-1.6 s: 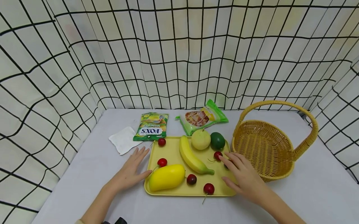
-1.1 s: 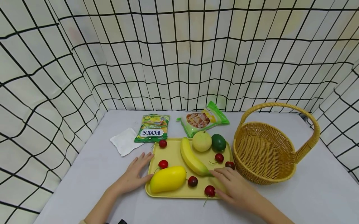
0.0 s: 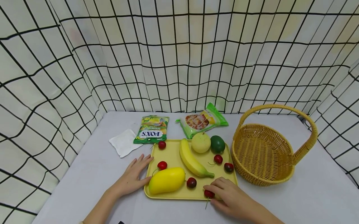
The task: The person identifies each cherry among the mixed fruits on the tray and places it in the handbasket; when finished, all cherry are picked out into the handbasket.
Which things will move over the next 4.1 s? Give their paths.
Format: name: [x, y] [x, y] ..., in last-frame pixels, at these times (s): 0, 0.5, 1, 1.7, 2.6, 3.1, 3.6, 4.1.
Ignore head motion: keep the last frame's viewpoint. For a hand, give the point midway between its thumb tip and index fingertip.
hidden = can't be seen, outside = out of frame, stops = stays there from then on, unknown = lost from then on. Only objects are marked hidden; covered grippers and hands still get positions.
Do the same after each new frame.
red cherry: [209, 194] [210, 193] [210, 193] [215, 183] [236, 158] [242, 150] stops
right hand: [199, 193] [200, 193] [200, 193] [205, 183] [227, 160] [234, 151] [236, 148] [233, 149]

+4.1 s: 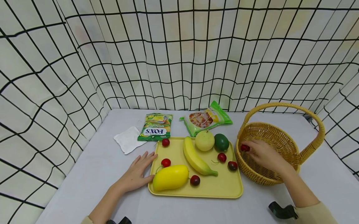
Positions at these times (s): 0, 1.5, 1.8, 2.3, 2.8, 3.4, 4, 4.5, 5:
right hand: [236, 148] [236, 151] [236, 150] [232, 148] [224, 152] [206, 165] [195, 175] [190, 182] [188, 184]

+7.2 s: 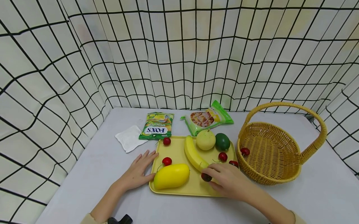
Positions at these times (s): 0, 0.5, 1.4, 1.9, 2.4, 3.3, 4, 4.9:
dark red cherry: [206, 176] [214, 170] [236, 157] [243, 155] [247, 153] [247, 157] stops
right hand: [198, 178] [205, 171] [226, 158] [232, 155] [238, 154] [238, 158] [237, 158] [237, 154]

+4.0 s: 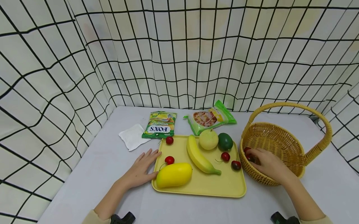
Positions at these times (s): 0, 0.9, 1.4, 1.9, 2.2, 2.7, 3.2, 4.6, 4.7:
right hand: [240, 158] [240, 154] [233, 152] [225, 154] [218, 155] [204, 157] [189, 159] [165, 160] [165, 160]

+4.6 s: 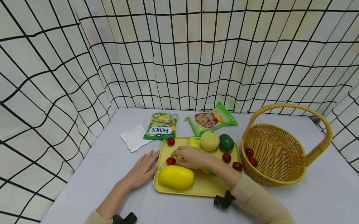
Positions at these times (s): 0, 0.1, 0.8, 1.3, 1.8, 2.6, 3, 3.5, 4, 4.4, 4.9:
bright red cherry: [171, 161] [171, 161] [171, 161] [173, 160] [178, 158] [196, 157] [207, 159] [224, 156] [246, 149] [258, 148] [259, 156]
right hand: [167, 161] [166, 161] [164, 161] [166, 161] [170, 160] [188, 159] [199, 160] [215, 157] [237, 150] [249, 148] [250, 156]

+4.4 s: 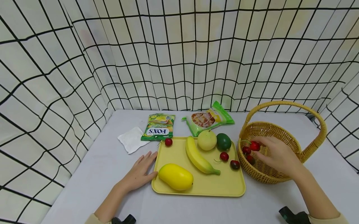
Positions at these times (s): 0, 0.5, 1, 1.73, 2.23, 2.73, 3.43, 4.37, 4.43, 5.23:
bright red cherry: [255, 146] [256, 154] [252, 161] stops
right hand: [245, 146] [247, 155] [244, 162] [242, 157] [244, 153] [239, 150] [223, 148] [194, 144] [192, 144] [176, 145]

